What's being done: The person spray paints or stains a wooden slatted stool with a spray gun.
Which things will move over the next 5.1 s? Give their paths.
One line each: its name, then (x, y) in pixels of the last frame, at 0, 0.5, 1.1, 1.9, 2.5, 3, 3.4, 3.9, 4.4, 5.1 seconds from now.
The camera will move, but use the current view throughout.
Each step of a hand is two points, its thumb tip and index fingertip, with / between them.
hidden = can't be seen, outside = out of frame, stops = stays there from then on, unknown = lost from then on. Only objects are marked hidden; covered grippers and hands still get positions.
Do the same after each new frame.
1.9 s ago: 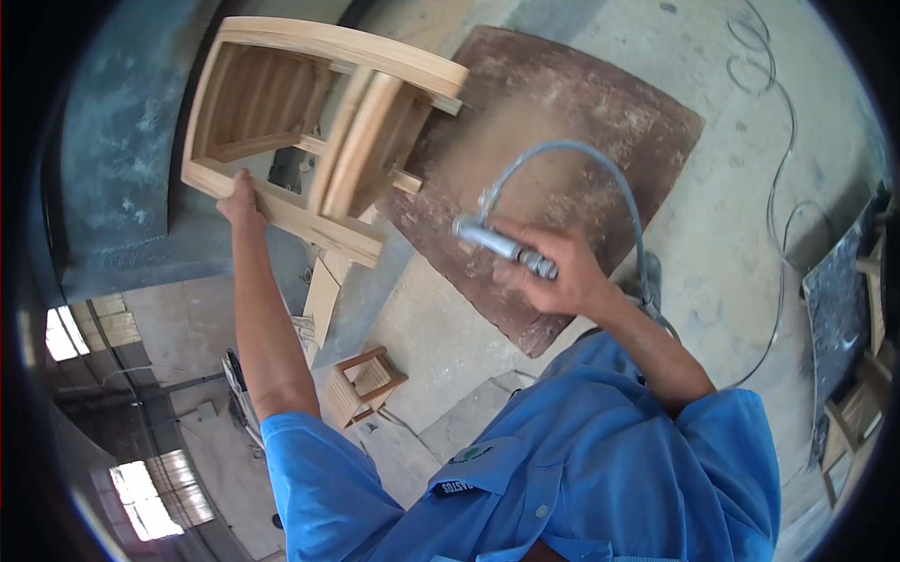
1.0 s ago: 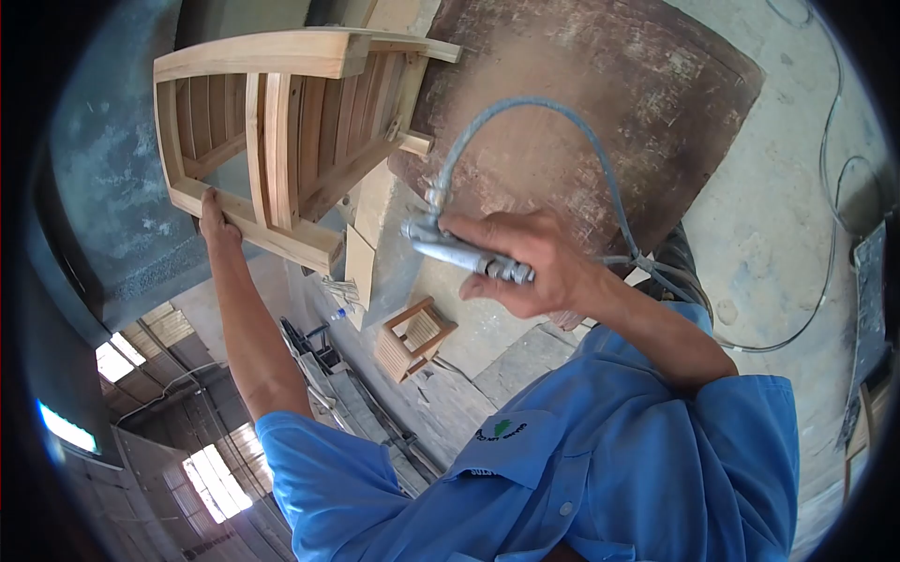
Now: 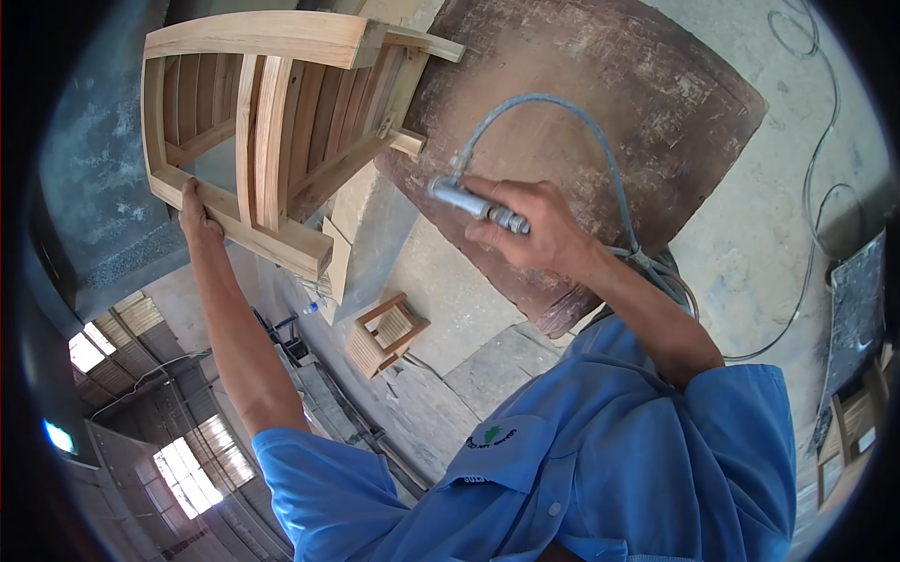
wooden slatted stool: (281, 126) (283, 131) (285, 136) (302, 141) (323, 135) (325, 137) (287, 147) (258, 158) (274, 156) (272, 112)
metal spray gun with hose: (475, 205) (470, 168) (477, 133) (455, 127) (528, 88) (434, 161) (504, 53) outside hidden hidden
left hand: (195, 176)/(198, 185) (196, 181)/(199, 190) (197, 187)/(201, 195) (200, 189)/(199, 207) (198, 181)/(199, 200) (200, 181)/(201, 201) (206, 204)/(208, 215) (218, 231)/(215, 238) (223, 231)/(217, 238) (237, 218)/(226, 227)
right hand: (468, 239)/(466, 187) (462, 192)/(467, 154) (469, 149)/(477, 120) (449, 139)/(457, 113) (511, 100)/(527, 80) (429, 174)/(435, 147) (517, 57)/(519, 48) outside outside outside

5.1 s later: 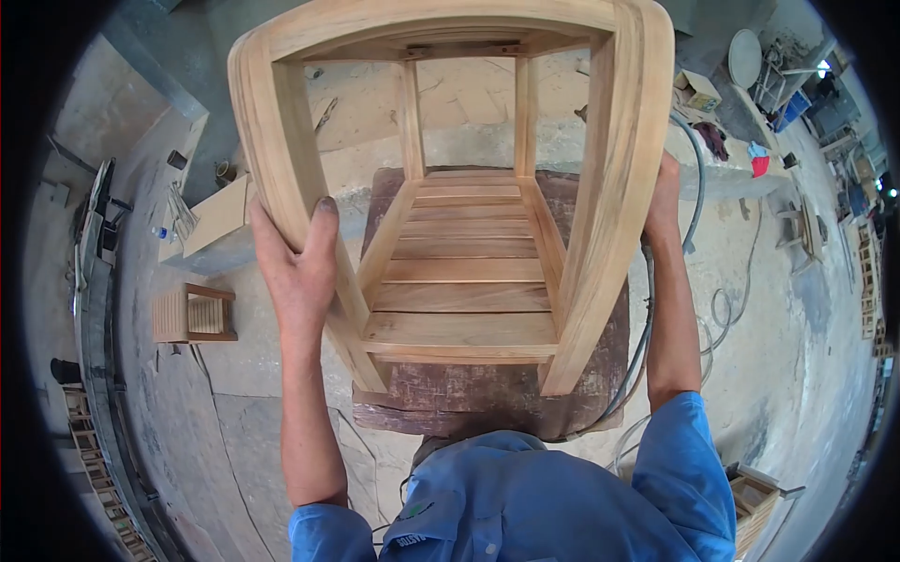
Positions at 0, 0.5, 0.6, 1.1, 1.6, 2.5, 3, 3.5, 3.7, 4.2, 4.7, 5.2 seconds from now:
wooden slatted stool: (457, 190) (463, 186) (461, 187) (461, 167) (472, 169) (432, 175) (427, 179) (416, 175) (444, 274) (408, 360) (417, 292) (472, 222)
metal spray gun with hose: hidden (534, 139) (526, 162) (551, 109) (783, 317) (660, 446) (570, 473) (632, 533) (530, 525) (554, 540) (547, 560) (597, 531)
brown square turntable board: (485, 368) (485, 368) (485, 368) (485, 368) (485, 368) (485, 368) (485, 368) (485, 368) (485, 368) (485, 368) (473, 370) (493, 320)
left hand: (323, 206)/(287, 183) (325, 205)/(292, 183) (325, 203)/(292, 181) (323, 184)/(290, 160) outside outside outside (474, 34)/outside (471, 164)/(435, 53) (362, 397)/(402, 367) (355, 394)/(328, 347) (359, 322)/(334, 307)
right hand: (620, 146)/(625, 123) (521, 148)/(531, 118) (514, 169)/(522, 141) (552, 144)/(558, 125) (796, 374)/(774, 284) (635, 491)/(666, 423) (563, 496)/(559, 449) outside/(648, 522) (516, 555)/(541, 503) (546, 560)/(560, 510) outside/(556, 534) (590, 556)/(597, 503)

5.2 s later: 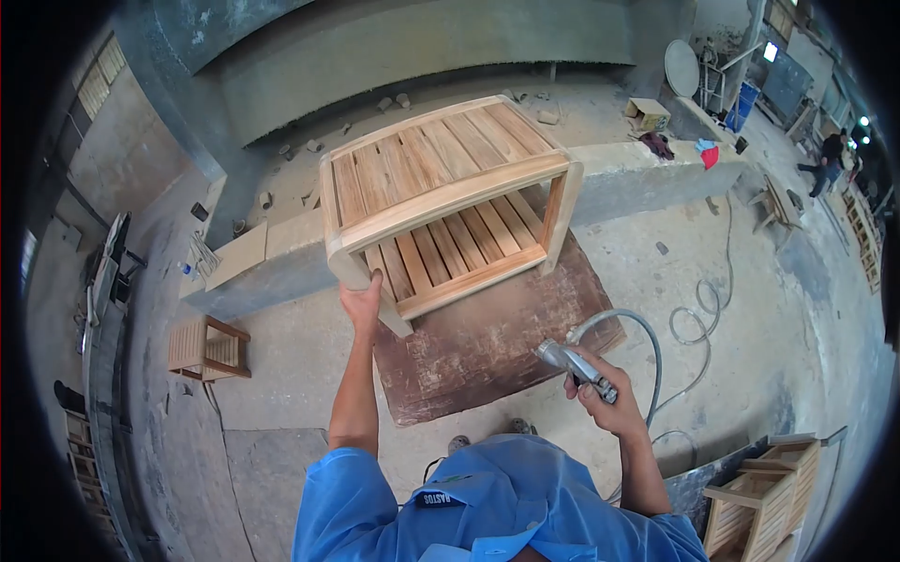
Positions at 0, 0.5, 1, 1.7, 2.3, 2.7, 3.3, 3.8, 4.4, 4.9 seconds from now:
wooden slatted stool: (450, 197) (445, 192) (445, 182) (449, 180) (444, 180) (431, 173) (426, 180) (434, 177) (442, 178) (443, 181)
metal spray gun with hose: (577, 368) (523, 248) (492, 192) (634, 197) (616, 306) (603, 288) (510, 315) (521, 313) (580, 247) (538, 146)
left hand: (379, 270)/(360, 266) (363, 212)/(349, 215) (362, 191)/(352, 196) (357, 183)/(351, 187) (351, 178)/(338, 187) (347, 174)/(323, 186) (349, 174)/(325, 184) (347, 173)/(327, 182) (353, 182)/(339, 191) (360, 196)/(348, 201)
right hand: (577, 389)/(569, 347) (524, 272)/(520, 228) (488, 207)/(493, 178) (635, 205)/(636, 183) (608, 306)/(611, 293) (597, 295)/(603, 277) (506, 333)/(506, 300) (514, 330)/(516, 300) (572, 256)/(581, 230) (525, 150)/(537, 139)

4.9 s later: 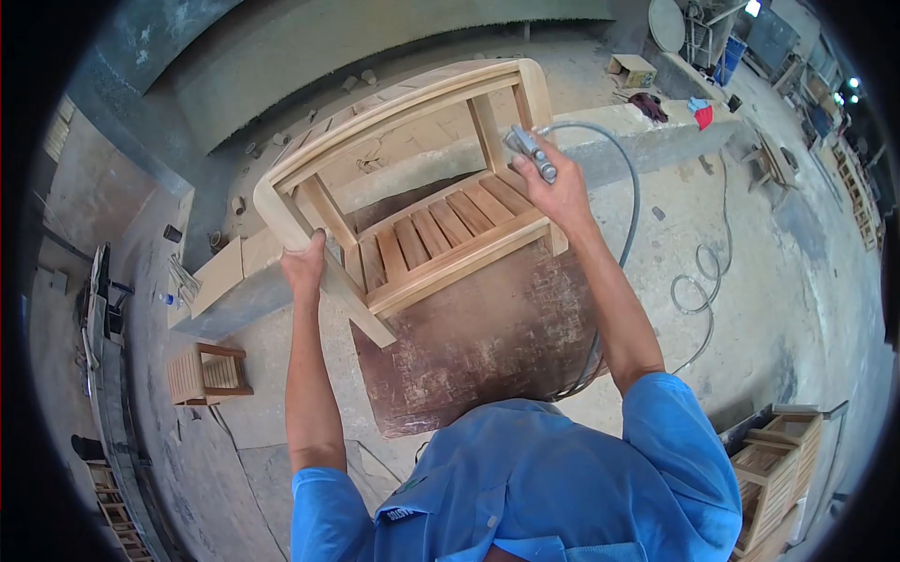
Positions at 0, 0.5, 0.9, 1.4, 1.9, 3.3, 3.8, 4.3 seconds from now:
wooden slatted stool: (415, 194) (417, 190) (423, 186) (420, 183) (423, 187) hidden (424, 207) (439, 214)
metal spray gun with hose: (530, 152) (543, 216) (479, 229) (462, 242) (489, 317) hidden (435, 303) (493, 388)
left hand: (319, 231)/(308, 236) (320, 220)/(305, 222) (318, 148)/(306, 123) (356, 110)/(328, 114) (348, 111)/(320, 110) unknown
right hand: (515, 161)/(527, 141) (533, 217)/(543, 196) (470, 245)/(473, 209) (458, 278)/(453, 220) (487, 339)/(475, 295) unknown

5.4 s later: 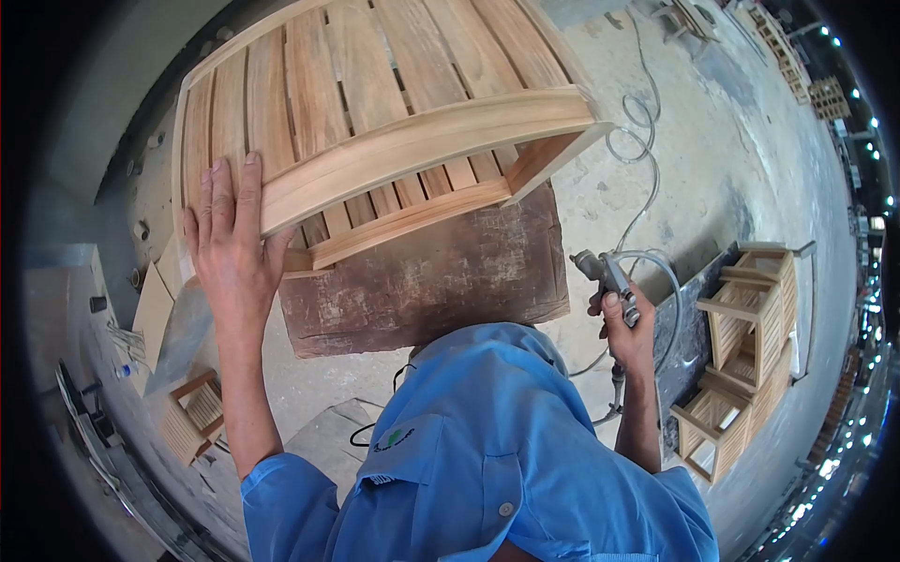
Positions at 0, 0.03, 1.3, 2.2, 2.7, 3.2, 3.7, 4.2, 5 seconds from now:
wooden slatted stool: (380, 126) (383, 125) (365, 134) (365, 134) (365, 134) (372, 126) (394, 117) (440, 160) (440, 160)
metal spray gun with hose: (607, 280) (608, 281) (490, 257) (392, 273) (367, 287) (410, 257) (619, 311) (716, 350) (740, 339)
brown square turntable board: (429, 253) (429, 253) (429, 253) (429, 253) (429, 253) (429, 253) (435, 254) (451, 251) (454, 243)
right hand: (602, 292)/(602, 266) (603, 292)/(604, 267) (476, 288)/(487, 233) (380, 296)/(380, 242) (357, 307)/(355, 259) (400, 289)/(405, 231) (621, 331)/(613, 295) (716, 373)/(713, 330) (728, 361)/(746, 324)

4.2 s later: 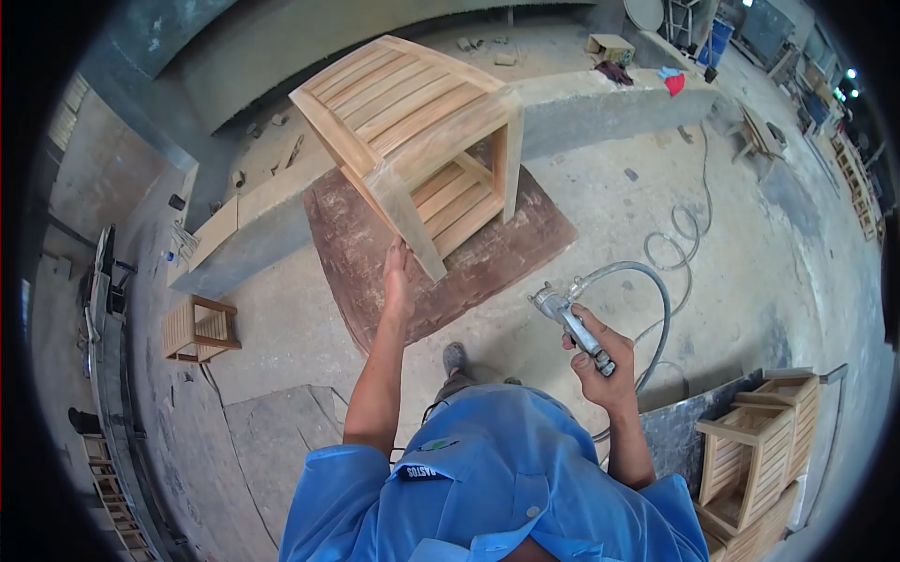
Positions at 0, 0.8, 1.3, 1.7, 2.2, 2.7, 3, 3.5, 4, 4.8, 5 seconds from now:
metal spray gun with hose: (572, 325) (622, 333) (575, 346) (639, 317) (462, 369) (455, 379) (433, 382) (450, 377) (499, 348) (468, 276) (427, 268)
brown square turntable board: (436, 260) (442, 256) (438, 256) (424, 248) (424, 248) (424, 248) (424, 248) (424, 248) (423, 261) (441, 240) (441, 240)
left hand: (392, 244)/(398, 236) (354, 254)/(366, 244) (347, 292)/(362, 285) (375, 401)/(382, 406) (355, 401)/(359, 398) (337, 451)/(344, 455) (327, 439)/(334, 440) (332, 393)/(340, 391) (328, 308)/(329, 299) (356, 213)/(346, 200) (357, 215)/(350, 201)
right hand: (568, 352)/(575, 305) (604, 360)/(629, 312) (567, 357)/(577, 330) (622, 363)/(637, 308) (452, 411)/(462, 345) (446, 392)/(454, 363) (423, 402)/(432, 365) (435, 403)/(457, 356) (499, 372)/(515, 318) (453, 290)/(472, 263) (415, 275)/(432, 254)

